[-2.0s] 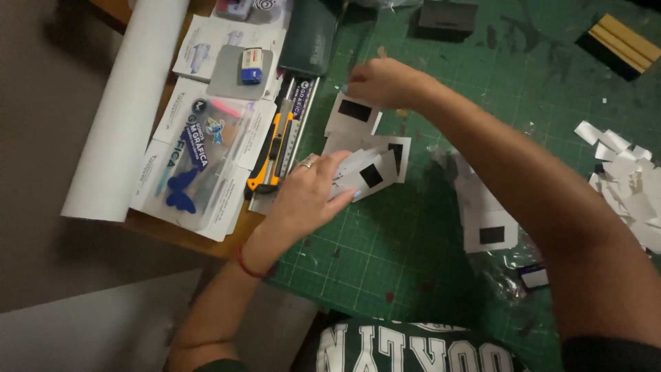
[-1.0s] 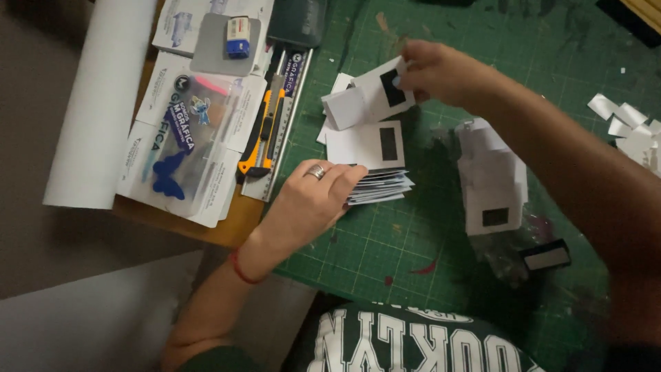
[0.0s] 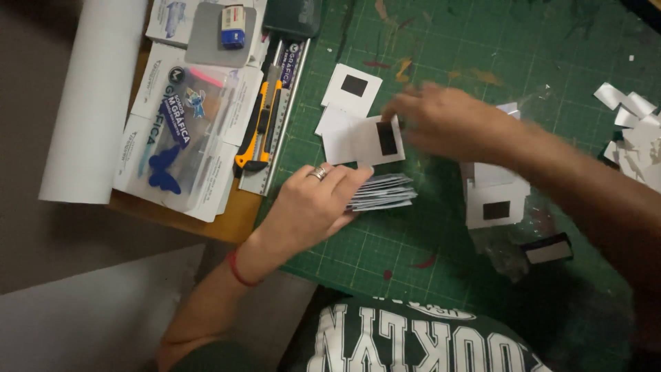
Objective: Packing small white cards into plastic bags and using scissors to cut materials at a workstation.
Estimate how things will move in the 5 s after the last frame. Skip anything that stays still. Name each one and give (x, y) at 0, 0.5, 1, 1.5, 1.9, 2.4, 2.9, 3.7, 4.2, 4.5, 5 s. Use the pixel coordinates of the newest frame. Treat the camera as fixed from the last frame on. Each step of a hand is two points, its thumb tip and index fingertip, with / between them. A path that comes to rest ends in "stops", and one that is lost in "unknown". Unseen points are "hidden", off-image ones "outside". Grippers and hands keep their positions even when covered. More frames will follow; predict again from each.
stack of white cards: (374, 192) (378, 195) (377, 191) (373, 181) (367, 175) (372, 176) (370, 179) (370, 185) (350, 188) (383, 201) (395, 205)
white card with black magnet: (347, 98) (347, 98) (333, 111) (350, 118) hidden hidden hidden hidden hidden hidden hidden
left hand: (359, 208)/(368, 171) (359, 207)/(372, 178) (355, 207)/(367, 172) (367, 205)/(366, 157) (368, 204)/(359, 140) (375, 201)/(367, 150) (373, 206)/(364, 154) (360, 207)/(364, 161) (319, 205)/(338, 166) (345, 211)/(367, 178) (362, 224)/(380, 178)
right hand: (408, 135)/(389, 121) (382, 147)/(373, 117) (361, 102)/(321, 80) (382, 107)/(376, 101) (384, 151)/(367, 149) (397, 162)/(373, 133) (419, 186)/(419, 126) (389, 206)/(383, 166) (394, 200)/(382, 183) (426, 218)/(417, 194) (428, 228)/(427, 200)

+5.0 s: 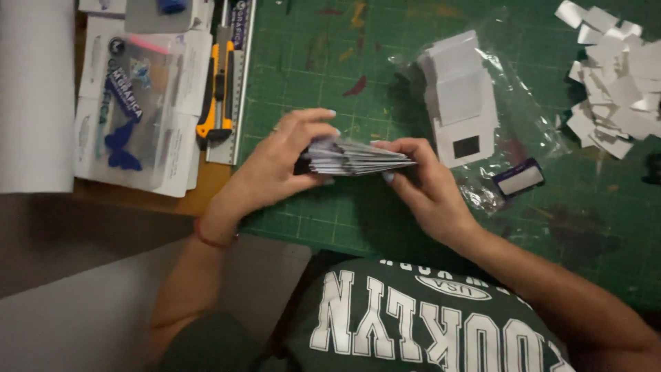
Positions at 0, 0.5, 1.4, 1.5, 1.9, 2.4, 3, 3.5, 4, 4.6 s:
stack of white cards: (356, 158) (358, 156) (357, 155) (361, 155) (360, 154) (347, 160) (369, 178) outside (614, 234) (550, 222)
clear plastic bag with purple label, holding cards: (467, 114) (467, 114) (467, 114) (467, 114) (467, 114) (467, 114) (467, 114) (467, 114) (489, 108) (493, 101)
left hand: (328, 182)/(337, 133) (350, 188)/(319, 108) (348, 184)/(337, 127) (349, 185)/(336, 126) (348, 182)/(332, 124) (344, 185)/(334, 134) (352, 198)/(342, 124) (503, 223)/(557, 180) (540, 195)/(555, 189) (528, 171)/(536, 165)
right hand: (391, 177)/(386, 148) (379, 179)/(402, 117) (400, 184)/(426, 113) (389, 192)/(416, 123) (387, 191)/(408, 128) (357, 188)/(367, 146) (373, 198)/(372, 156) outside (639, 242)/(614, 198) (561, 223)/(542, 198)

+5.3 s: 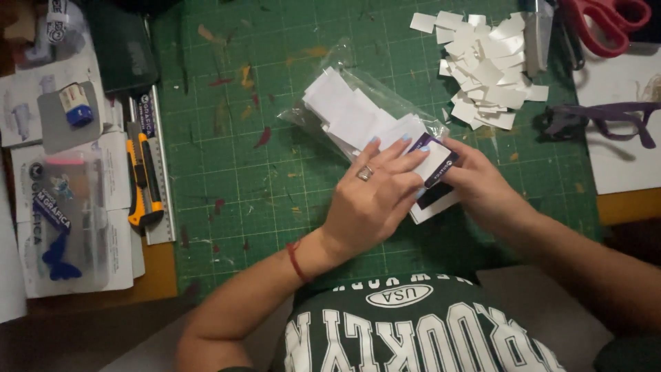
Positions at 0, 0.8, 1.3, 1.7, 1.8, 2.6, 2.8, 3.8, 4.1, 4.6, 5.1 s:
stack of white cards: (418, 170) (406, 128) (395, 134) (382, 129) (380, 128) (383, 213) (385, 206) (388, 214) (392, 203) (389, 191) (383, 189)
clear plastic bag with purple label, holding cards: (364, 126) (364, 119) (379, 126) (374, 122) (373, 121) (363, 216) (368, 212) (374, 223) (378, 217) (376, 209) (374, 207)
left hand: (427, 189)/(422, 180) (411, 161)/(408, 150) (339, 103)/(348, 84) (334, 101)/(345, 88) (333, 100)/(345, 87) (332, 180)/(334, 184) (333, 170)/(342, 173) (366, 211)/(369, 177) (359, 202)/(364, 176) (355, 184)/(362, 170) (362, 160)/(366, 160)
right hand: (422, 168)/(411, 154) (421, 141)/(411, 125) (398, 142)/(390, 125) (390, 132)/(391, 99) (392, 132)/(388, 103) (399, 217)/(377, 195) (402, 212)/(381, 185) (401, 214)/(386, 173) (429, 208)/(412, 170) (434, 199)/(418, 168) (431, 177)/(418, 168)

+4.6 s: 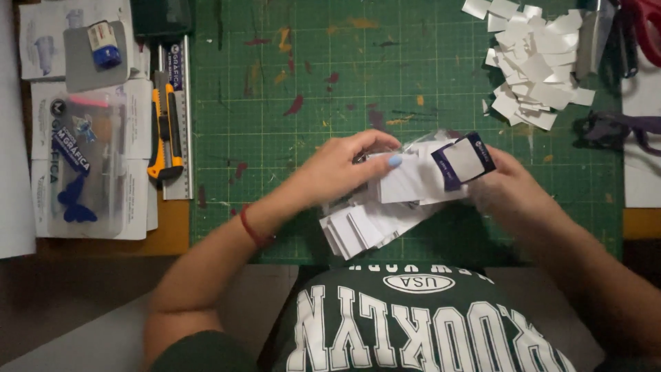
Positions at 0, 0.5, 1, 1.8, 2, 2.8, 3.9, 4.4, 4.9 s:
stack of white cards: (423, 176) (415, 173) (416, 176) (430, 212) (431, 207) (425, 197) (425, 214) stops
clear plastic bag with purple label, holding cards: (403, 193) (398, 192) (401, 195) (408, 222) (409, 218) (408, 214) (406, 224) stops
left hand: (394, 163)/(398, 151) (402, 140)/(404, 141) (386, 123)/(414, 139) (355, 209)/(376, 179) (363, 203)/(375, 178) (368, 230)/(374, 164) (433, 177)/(437, 177) (423, 158)/(444, 160) (430, 153)/(443, 161)
right hand: (470, 189)/(453, 156) (465, 168)/(452, 157) (467, 175)/(451, 157) (474, 213)/(466, 199) (474, 215)/(466, 200) (469, 203)/(459, 190) (463, 204)/(453, 202) (465, 211)/(447, 194) (469, 210)/(450, 195)

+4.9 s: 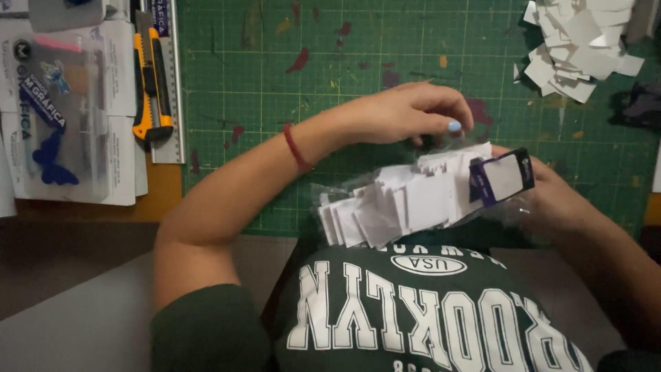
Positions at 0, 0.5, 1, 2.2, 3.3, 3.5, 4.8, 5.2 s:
stack of white cards: (434, 191) (443, 182) (439, 179) (440, 208) (436, 215) (430, 215) (405, 195) (395, 210)
clear plastic bag with purple label, holding cards: (418, 196) (418, 191) (419, 190) (418, 213) (420, 212) (420, 212) (405, 201) (408, 212)
left hand: (455, 124)/(467, 133) (406, 133)/(426, 118) (376, 258)/(372, 224) (429, 174)/(434, 174) (493, 152)/(489, 157) (500, 152)/(497, 158) (336, 162)/(360, 126) (359, 178)/(389, 153)
right hand: (489, 188)/(469, 172) (495, 185)/(484, 173) (493, 179)/(481, 172) (486, 190)/(465, 172) (492, 202)/(469, 194) (477, 203)/(461, 198) (426, 178)/(407, 153) (415, 192)/(411, 167)

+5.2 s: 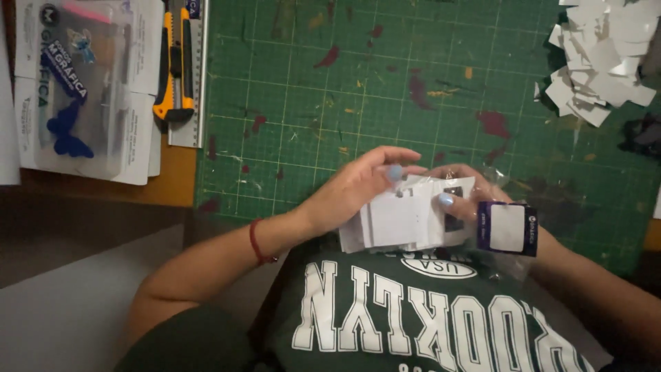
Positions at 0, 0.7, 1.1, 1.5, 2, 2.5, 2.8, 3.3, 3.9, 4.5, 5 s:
stack of white cards: (415, 214) (415, 203) (417, 209) (410, 213) (416, 195) (429, 205) (427, 215) (422, 187) (405, 188) (399, 181) (396, 186)
clear plastic bag with purple label, holding cards: (429, 217) (424, 207) (423, 209) (417, 210) (425, 198) (438, 235) (435, 243) (424, 211) (411, 195) (410, 204) (408, 209)
left hand: (392, 177)/(419, 156) (397, 212)/(413, 169) (397, 211)/(414, 162) (396, 224)/(419, 164) (386, 216)/(406, 138) (385, 233)/(393, 169) (398, 256)/(414, 158) (392, 224)/(410, 148) (386, 220)/(403, 128) (387, 235)/(400, 132) (390, 236)/(401, 137)
right hand: (434, 198)/(428, 173) (480, 209)/(464, 170) (538, 178)/(486, 199) (473, 226)/(456, 193) (498, 184)/(459, 151) outside/(423, 318) outside/(419, 342) (518, 292)/(507, 257) (439, 192)/(431, 161) (428, 210)/(416, 173) (423, 238)/(396, 174)

